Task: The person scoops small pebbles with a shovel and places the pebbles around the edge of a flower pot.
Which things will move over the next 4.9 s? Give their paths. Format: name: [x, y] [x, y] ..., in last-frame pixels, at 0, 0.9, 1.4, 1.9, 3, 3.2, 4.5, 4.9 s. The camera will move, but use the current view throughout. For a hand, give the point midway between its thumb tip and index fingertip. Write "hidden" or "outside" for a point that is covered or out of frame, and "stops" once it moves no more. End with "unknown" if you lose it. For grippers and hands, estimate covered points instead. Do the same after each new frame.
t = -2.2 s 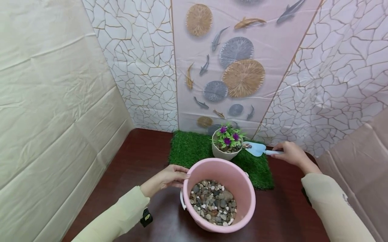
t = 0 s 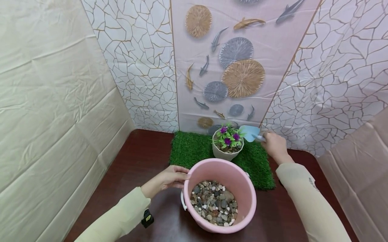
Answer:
light blue garden shovel: [253, 135] [266, 143] [253, 145] [228, 165] [222, 197] [216, 199] [215, 193] [216, 188]
right hand: [266, 140] [280, 148] [271, 151] [249, 166] [239, 191] [235, 194] [233, 188] [236, 185]

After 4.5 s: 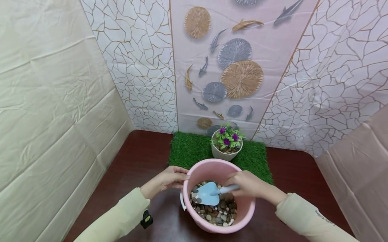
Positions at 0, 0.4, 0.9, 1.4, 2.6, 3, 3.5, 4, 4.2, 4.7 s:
light blue garden shovel: [214, 193] [216, 188] [220, 182] [225, 177] [239, 166] [245, 162] [251, 159] [251, 158] [250, 159] [247, 157]
right hand: [232, 188] [235, 185] [240, 180] [245, 175] [258, 166] [264, 163] [269, 160] [268, 159] [267, 159] [262, 157]

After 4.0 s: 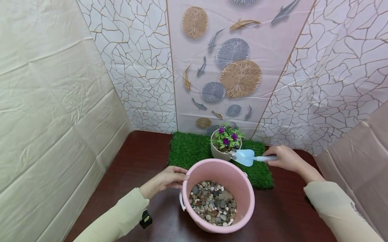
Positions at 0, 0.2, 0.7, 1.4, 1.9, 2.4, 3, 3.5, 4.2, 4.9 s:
light blue garden shovel: [250, 158] [249, 158] [246, 156] [243, 149] [243, 147] [246, 147] [248, 153] [234, 166] [227, 185] [225, 200]
right hand: [267, 159] [266, 159] [261, 156] [257, 150] [257, 147] [261, 148] [265, 156] [255, 167] [243, 184] [239, 196]

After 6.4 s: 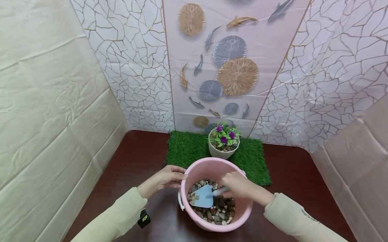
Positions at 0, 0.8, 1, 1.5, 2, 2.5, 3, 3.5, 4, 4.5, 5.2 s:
light blue garden shovel: [208, 196] [210, 187] [213, 185] [222, 173] [234, 165] [247, 158] [246, 156] [241, 153] [237, 148] [237, 147] [242, 149]
right hand: [226, 191] [228, 183] [230, 181] [241, 172] [252, 166] [263, 160] [261, 157] [254, 155] [250, 149] [251, 145] [257, 149]

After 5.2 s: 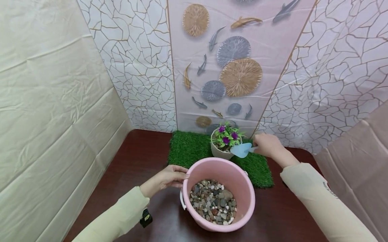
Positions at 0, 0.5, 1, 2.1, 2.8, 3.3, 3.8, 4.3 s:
light blue garden shovel: [245, 150] [248, 153] [235, 172] [221, 200] [213, 202] [211, 197] [213, 189] [219, 183]
right hand: [260, 150] [266, 156] [257, 170] [232, 195] [230, 198] [228, 193] [232, 185] [239, 180]

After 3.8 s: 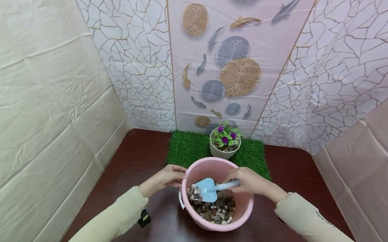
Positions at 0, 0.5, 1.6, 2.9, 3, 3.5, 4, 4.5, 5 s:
light blue garden shovel: [212, 189] [218, 182] [246, 161] [258, 152] [258, 150] [249, 144] [244, 139] [242, 132] [251, 130]
right hand: [230, 185] [238, 180] [263, 164] [273, 155] [272, 154] [262, 147] [254, 141] [252, 137] [263, 135]

